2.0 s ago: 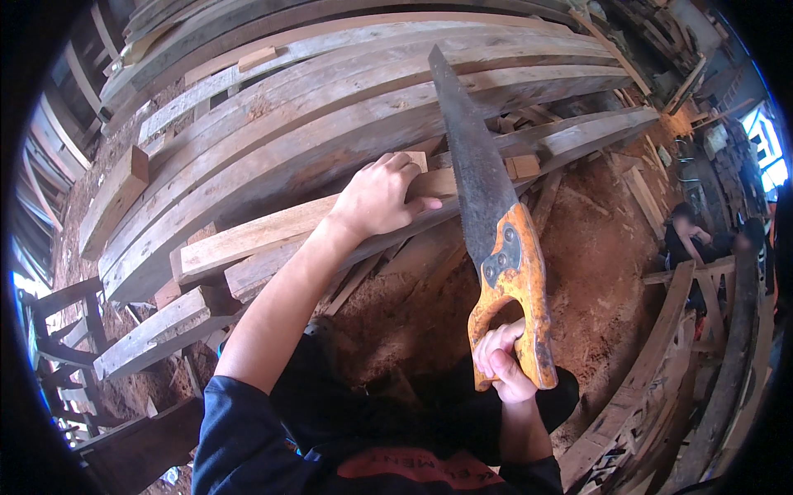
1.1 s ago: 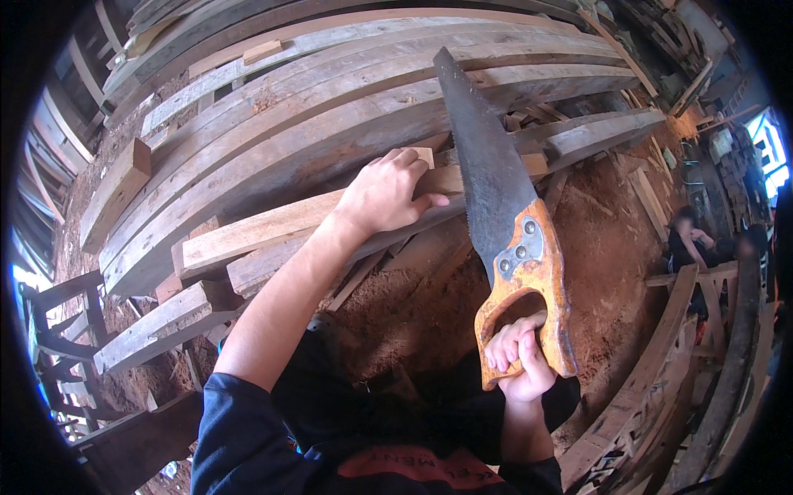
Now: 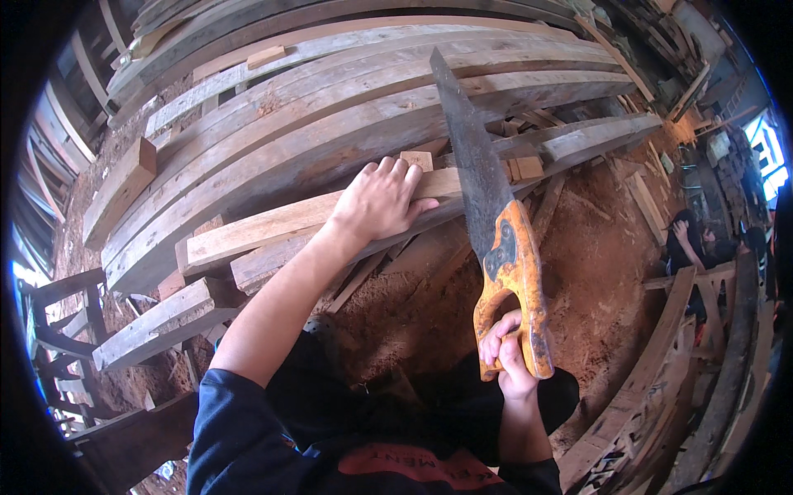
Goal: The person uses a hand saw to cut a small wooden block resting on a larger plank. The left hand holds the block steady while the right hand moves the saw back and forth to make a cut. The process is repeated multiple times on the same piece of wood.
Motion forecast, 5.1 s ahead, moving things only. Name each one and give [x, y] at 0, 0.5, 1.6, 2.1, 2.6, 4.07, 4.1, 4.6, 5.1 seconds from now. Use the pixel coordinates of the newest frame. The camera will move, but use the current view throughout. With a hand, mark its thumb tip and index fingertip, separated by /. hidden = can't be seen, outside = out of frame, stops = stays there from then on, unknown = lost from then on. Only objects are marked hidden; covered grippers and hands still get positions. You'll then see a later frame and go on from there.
hand saw with orange handle: [496, 218] [498, 218] [493, 189] [490, 219] [481, 197] [505, 218] [504, 216] [495, 210] [481, 194]
right hand: [503, 342]/[501, 330] [514, 332]/[506, 333] [497, 303]/[503, 298] [482, 341]/[492, 331] [468, 316]/[482, 311] [503, 348]/[513, 335] [502, 347]/[512, 334] [495, 342]/[504, 329] [475, 323]/[486, 311]

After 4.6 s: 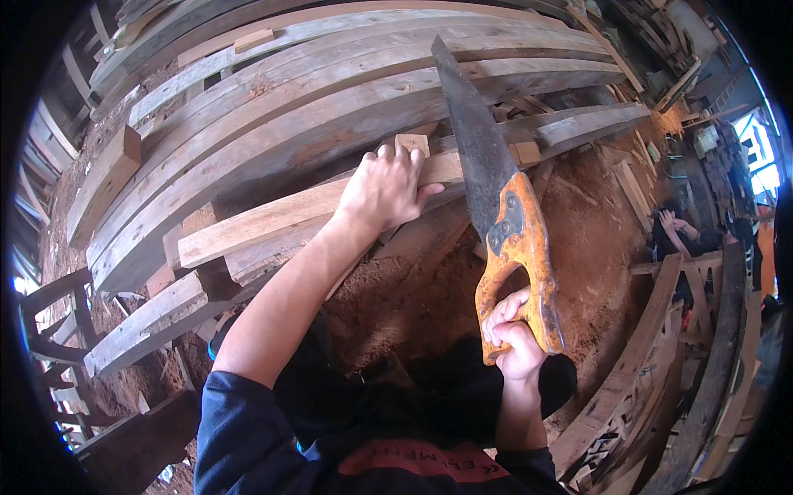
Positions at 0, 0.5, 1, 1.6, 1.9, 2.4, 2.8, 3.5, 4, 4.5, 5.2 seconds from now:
hand saw with orange handle: [497, 193] [484, 177] [483, 198] [543, 198] [534, 204] [524, 200] [524, 201] [522, 201] [560, 218] [633, 244] [634, 264]
light wooden beam with saw notches: [353, 196] [352, 196] [354, 196] [365, 193] [365, 193] [366, 190] [367, 190] [368, 191] [376, 186] [397, 185] [388, 190]
left hand: [439, 186]/[403, 162] [436, 186]/[402, 161] [438, 183]/[404, 158] [439, 188]/[403, 160] [436, 189]/[403, 162] [432, 191]/[400, 166] [433, 192]/[400, 163] [436, 192]/[401, 162] [400, 208]/[382, 167] [420, 202]/[419, 166] [430, 198]/[454, 172]
right hand: [500, 325]/[508, 312] [480, 307]/[491, 294] [471, 321]/[481, 310] [535, 340]/[553, 315] [525, 332]/[536, 315] [511, 334]/[523, 319] [508, 334]/[520, 320] [505, 335]/[518, 320] [543, 343]/[556, 324] [589, 358]/[602, 341] [597, 365]/[612, 348]

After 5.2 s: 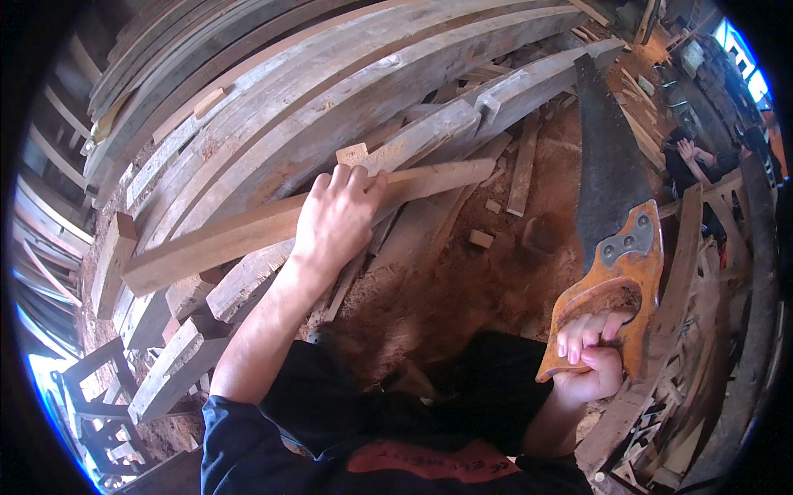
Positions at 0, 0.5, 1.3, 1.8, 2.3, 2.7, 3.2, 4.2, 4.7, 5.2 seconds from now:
hand saw with orange handle: [615, 214] [600, 212] [594, 214] [581, 211] [552, 199] [467, 195] [444, 193] [439, 194] [429, 193] [437, 194]
left hand: [362, 205]/[379, 172] [356, 205]/[375, 170] [361, 213]/[358, 171] [349, 199]/[330, 174] [363, 185]/[340, 158] [375, 177]/[351, 158] [375, 179]/[354, 156] [379, 180]/[352, 155] [392, 189]/[345, 160] [390, 179]/[345, 161]
right hand: [589, 352]/[608, 327] [587, 351]/[600, 326] [581, 347]/[599, 320] [573, 346]/[583, 319] [538, 356]/[557, 330] [479, 363]/[500, 336] [457, 360]/[478, 334] [464, 324]/[470, 316] [462, 323]/[463, 319] [462, 327]/[465, 324]

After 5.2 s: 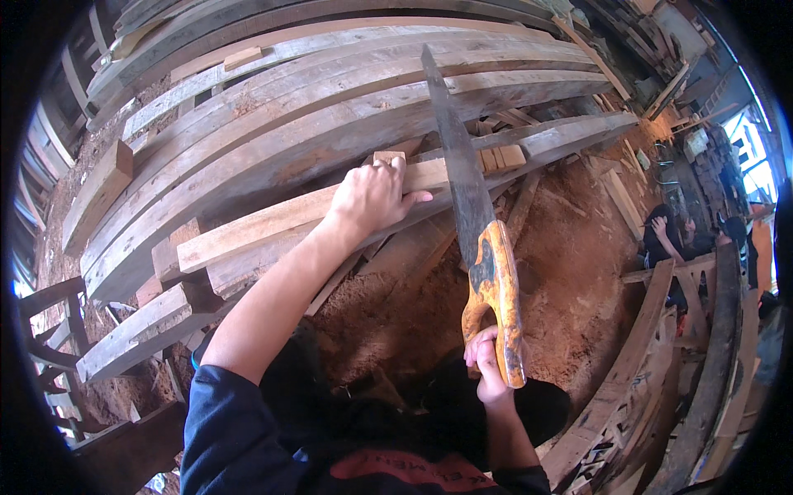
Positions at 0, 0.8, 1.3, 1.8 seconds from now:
hand saw with orange handle: [477, 223] [477, 212] [464, 191] [464, 165]
right hand: [475, 344]/[477, 343] [469, 310]/[472, 317] [453, 273]/[455, 285] [444, 268]/[453, 287]

